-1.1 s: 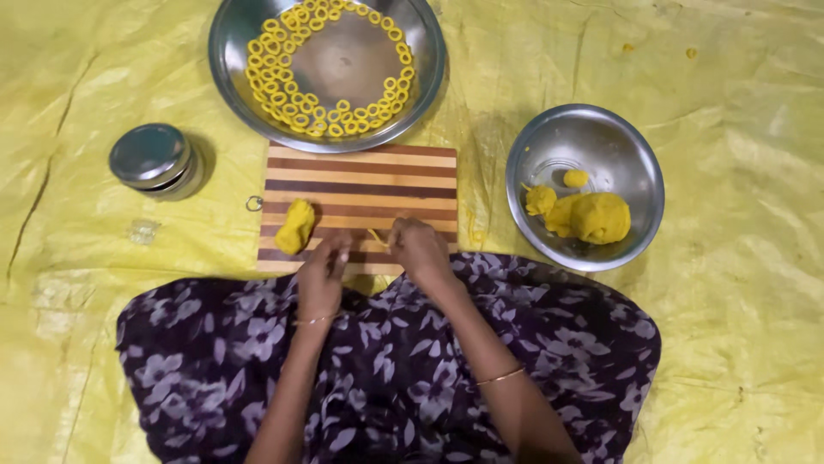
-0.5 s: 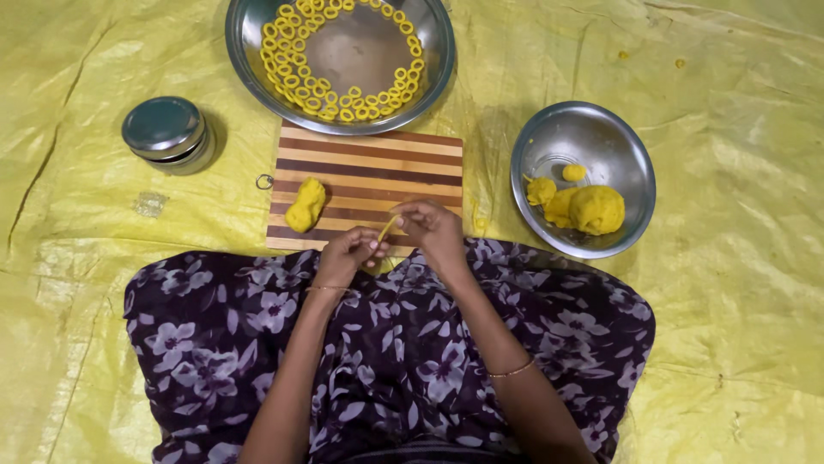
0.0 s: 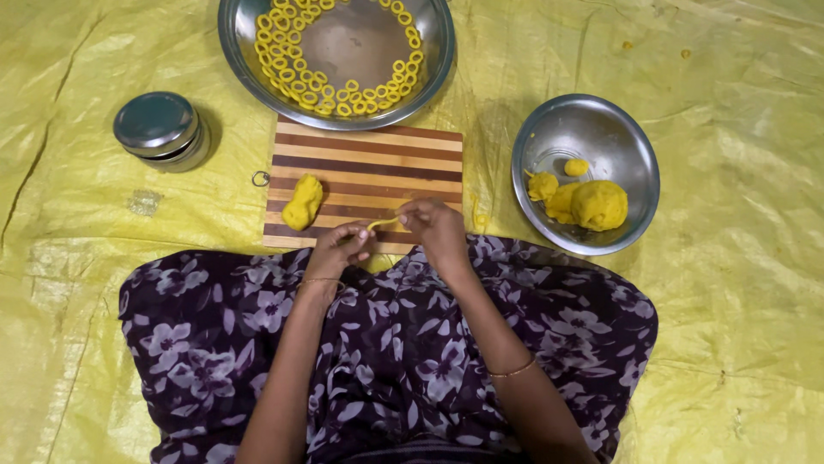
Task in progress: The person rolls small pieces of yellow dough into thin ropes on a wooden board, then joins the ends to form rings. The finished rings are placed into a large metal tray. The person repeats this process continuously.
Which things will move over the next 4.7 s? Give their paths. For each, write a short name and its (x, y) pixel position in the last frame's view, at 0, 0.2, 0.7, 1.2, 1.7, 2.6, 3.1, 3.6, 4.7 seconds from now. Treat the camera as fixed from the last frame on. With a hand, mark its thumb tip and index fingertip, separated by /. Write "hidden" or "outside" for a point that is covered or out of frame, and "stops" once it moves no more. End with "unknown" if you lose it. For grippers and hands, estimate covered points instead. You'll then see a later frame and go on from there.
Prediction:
thin strand of yellow dough: (384, 222) (374, 227) (381, 229) (384, 229) (385, 230) (358, 222) (364, 219) (353, 225) (369, 230)
left hand: (365, 233)/(371, 231) (360, 232)/(364, 228) (372, 236)/(374, 228) (377, 237)/(379, 225) (380, 240)/(378, 227) (352, 223)/(357, 222) (357, 226)/(361, 220) (330, 211)/(352, 212) (362, 228)/(370, 226)
right hand: (401, 218)/(400, 212) (390, 235)/(387, 230) (381, 236)/(385, 224) (390, 231)/(391, 223) (396, 227)/(397, 217) (405, 225)/(403, 214) (405, 226)/(402, 215) (404, 224)/(403, 214) (383, 228)/(373, 218)

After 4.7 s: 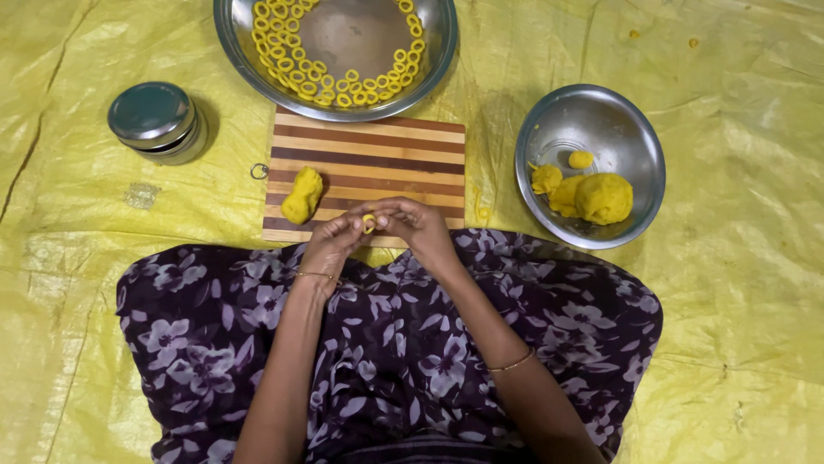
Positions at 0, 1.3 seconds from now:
thin strand of yellow dough: (368, 223) (346, 134)
left hand: (362, 220)/(370, 219) (346, 151)/(344, 147)

